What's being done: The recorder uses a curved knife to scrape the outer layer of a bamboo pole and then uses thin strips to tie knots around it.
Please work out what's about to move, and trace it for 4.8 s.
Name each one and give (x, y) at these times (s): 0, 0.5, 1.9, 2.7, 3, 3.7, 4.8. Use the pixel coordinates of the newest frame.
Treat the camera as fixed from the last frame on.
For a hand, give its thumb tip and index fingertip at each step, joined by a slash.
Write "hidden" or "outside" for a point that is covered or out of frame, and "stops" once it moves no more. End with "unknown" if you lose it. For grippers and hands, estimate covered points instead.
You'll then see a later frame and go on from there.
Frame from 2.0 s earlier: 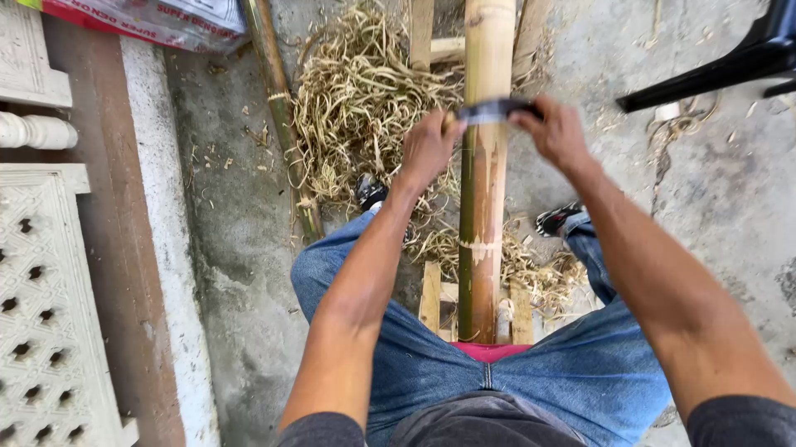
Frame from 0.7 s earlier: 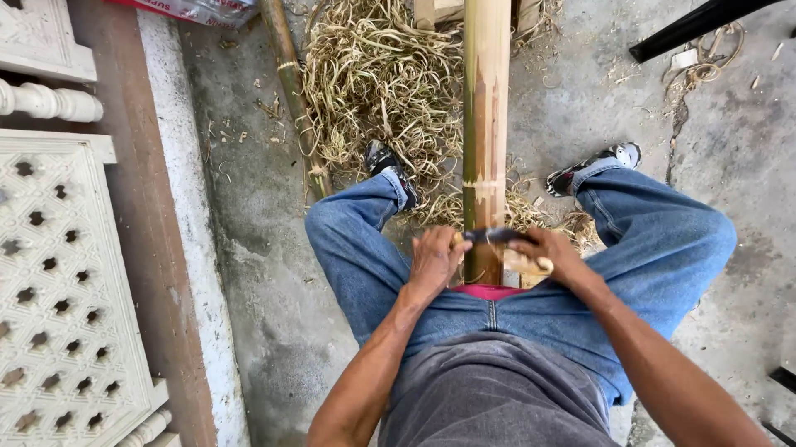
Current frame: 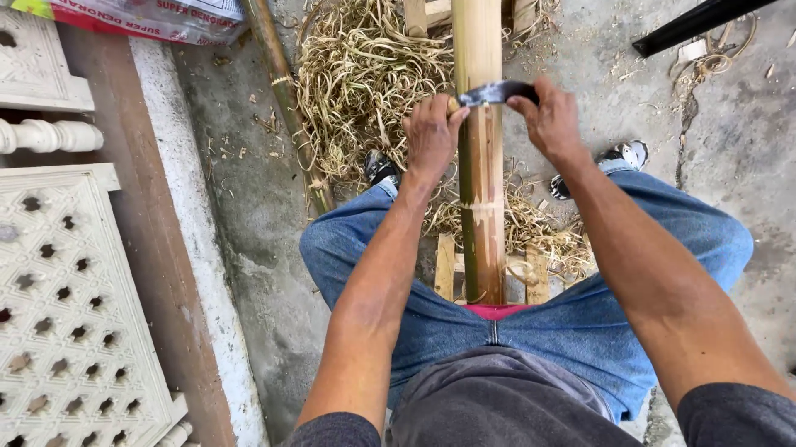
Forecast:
curved knife with wooden handle: (490, 93) (494, 193) (494, 163) (490, 90) (491, 74) (493, 257) (500, 162)
left hand: (469, 110)/(453, 110) (474, 211)/(457, 207) (478, 180)/(459, 179) (467, 107)/(452, 113) (469, 89)/(450, 93) (476, 263)/(461, 261) (484, 177)/(463, 172)
right hand: (514, 98)/(527, 99) (513, 197)/(538, 198) (511, 166)/(531, 167) (512, 91)/(509, 88) (507, 77)/(523, 76) (510, 255)/(520, 256) (515, 167)/(532, 169)

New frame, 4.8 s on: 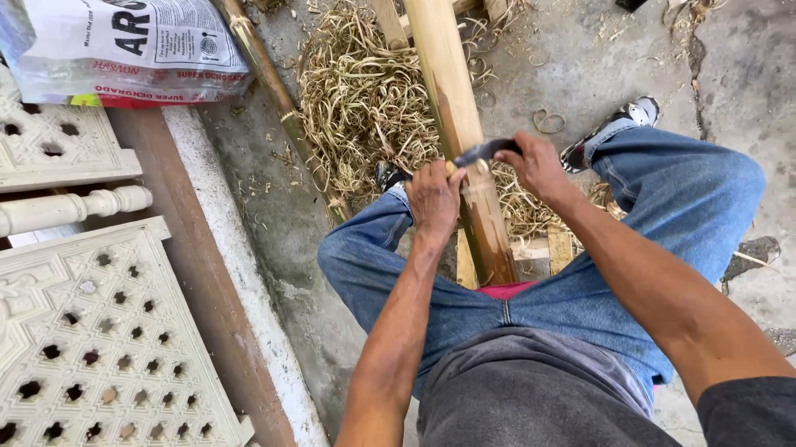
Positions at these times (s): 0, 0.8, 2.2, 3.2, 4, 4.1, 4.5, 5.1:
curved knife with wooden handle: (480, 151) (450, 49) (492, 227) (455, 172) (429, 70) (438, 104) (465, 236) (422, 74)
left hand: (465, 169)/(445, 168) (431, 66)/(414, 70) (476, 244)/(463, 245) (438, 191)/(425, 192) (415, 87)/(404, 92) (423, 121)/(411, 124) (447, 246)/(435, 246) (407, 90)/(397, 90)
right hand: (497, 153)/(515, 152) (468, 48)/(472, 45) (517, 230)/(533, 229) (477, 170)/(495, 168) (445, 68)/(469, 66) (456, 103)/(481, 105) (487, 231)/(509, 233) (440, 71)/(465, 69)

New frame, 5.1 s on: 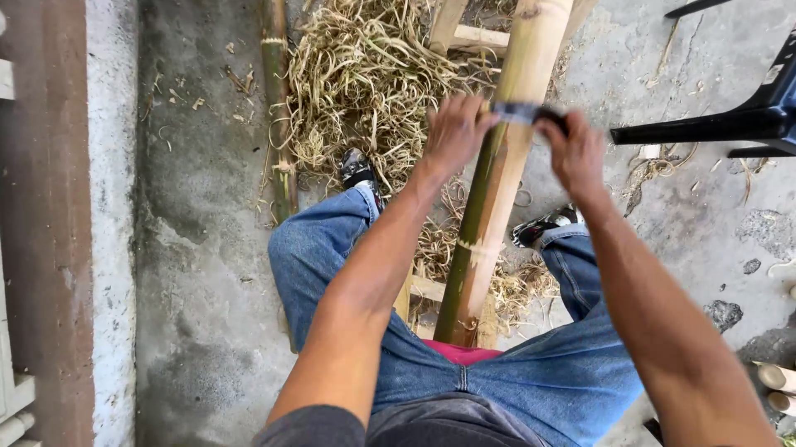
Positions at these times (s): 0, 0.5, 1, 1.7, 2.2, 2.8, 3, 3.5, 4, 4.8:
curved knife with wooden handle: (519, 112) (519, 142) (477, 266) (524, 99) (499, 212) (487, 244) (520, 140) (541, 122) (491, 294) (478, 322)
left hand: (497, 117)/(483, 109) (498, 154)/(481, 144) (458, 272)/(443, 256) (505, 109)/(487, 100) (477, 216)/(463, 210) (463, 249)/(451, 244) (499, 145)/(483, 140) (517, 130)/(497, 123) (472, 299)/(455, 296) (464, 322)/(445, 318)
right hand: (540, 121)/(559, 132) (539, 153)/(558, 165) (496, 281)/(514, 290) (547, 111)/(574, 123) (518, 225)/(540, 240) (506, 258)/(523, 261) (544, 148)/(553, 157) (557, 134)/(576, 140) (515, 306)/(525, 311) (503, 329)/(509, 324)

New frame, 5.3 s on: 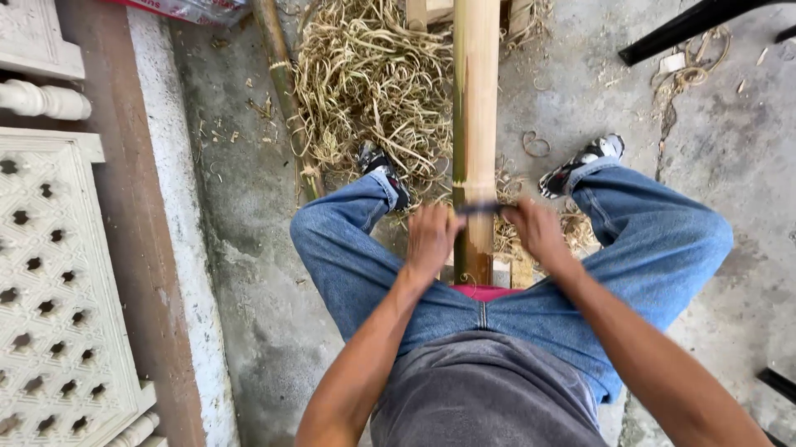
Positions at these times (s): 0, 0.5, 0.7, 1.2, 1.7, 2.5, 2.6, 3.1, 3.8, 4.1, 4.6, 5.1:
curved knife with wooden handle: (480, 209) (488, 166) (484, 237) (476, 221) (474, 189) (459, 224) (465, 192) (460, 240) (464, 238) (470, 193) (476, 195) (422, 184)
left hand: (463, 221)/(448, 226) (468, 180)/(451, 177) (467, 244)/(451, 243) (459, 231)/(442, 236) (452, 202)/(438, 199) (440, 233)/(426, 238) (445, 204)/(433, 205) (447, 249)/(440, 238) (447, 240)/(434, 244) (449, 210)/(438, 216) (455, 212)/(441, 211) (400, 222)/(390, 232)
right hand: (506, 212)/(518, 217) (506, 173)/(522, 175) (511, 231)/(517, 235) (507, 228)/(516, 233) (494, 193)/(515, 198) (489, 232)/(508, 238) (494, 194)/(513, 203) (489, 249)/(509, 253) (494, 232)/(512, 235) (499, 192)/(515, 194) (503, 195)/(519, 198) (533, 227)/(536, 214)

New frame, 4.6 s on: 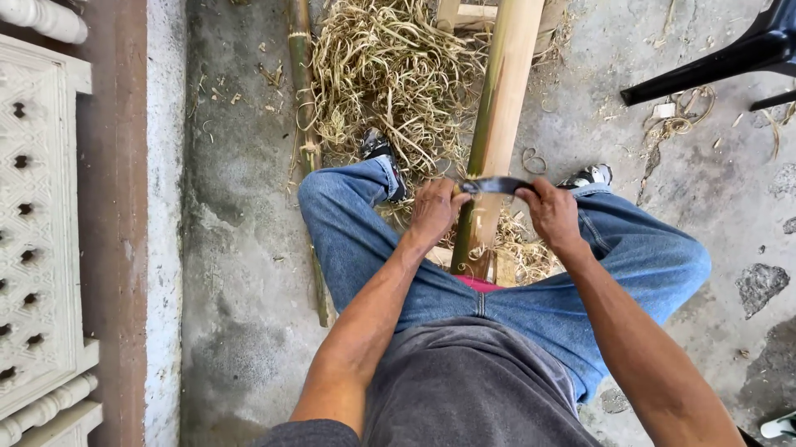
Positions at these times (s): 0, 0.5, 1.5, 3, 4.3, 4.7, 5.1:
curved knife with wooden handle: (491, 185) (446, 163) (342, 143) (339, 133) (376, 147) (455, 10) (462, 40)
thick partly peeled bamboo pole: (494, 138) (494, 138) (494, 138) (504, 101) (504, 115) (502, 121) (496, 134)
left hand: (468, 198)/(454, 196) (419, 197)/(405, 206) (358, 179)/(338, 185) (359, 173)/(340, 179) (389, 177)/(368, 177) (440, 78)/(420, 72) (439, 78)/(427, 92)
right hand: (518, 187)/(531, 193) (540, 222)/(543, 211) (497, 253)/(501, 266) (471, 163)/(516, 161) (470, 172)/(512, 163) (471, 170)/(513, 161) (569, 159)/(572, 165)

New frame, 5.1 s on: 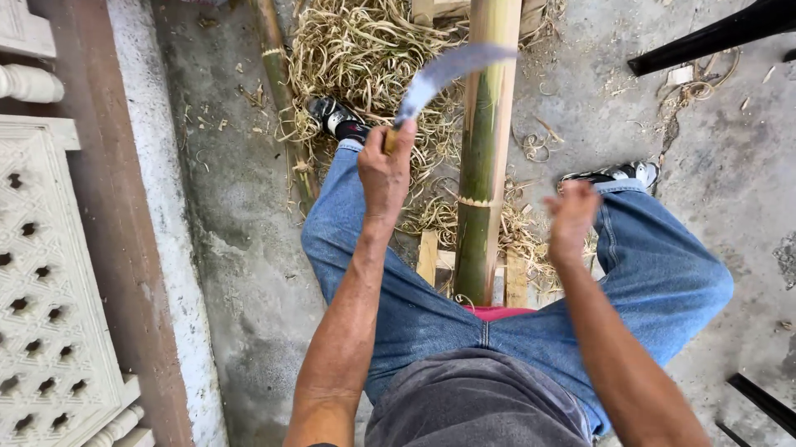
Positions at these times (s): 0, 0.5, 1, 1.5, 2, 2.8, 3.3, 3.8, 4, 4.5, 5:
curved knife with wooden handle: (430, 78) (504, 61) (505, 68) (496, 172) (485, 251) (507, 102) (500, 236) (512, 111) (518, 36) (512, 145) (498, 271)
left hand: (406, 128)/(398, 137) (479, 70)/(462, 85) (484, 78)/(464, 89) (474, 180)/(456, 187) (468, 260)/(448, 261) (487, 110)/(468, 113) (477, 242)/(458, 248) (491, 119)/(469, 128) (496, 45)/(473, 53) (492, 152)/(470, 158) (484, 279)/(464, 279)
right hand: (571, 182)/(576, 184) (536, 56)/(543, 60) (526, 72)/(542, 77) (513, 178)/(535, 185) (505, 258)/(514, 261) (530, 107)/(543, 113) (531, 250)/(522, 241) (532, 118)/(532, 114) (536, 48)/(550, 43) (526, 152)/(541, 157) (514, 278)/(522, 278)

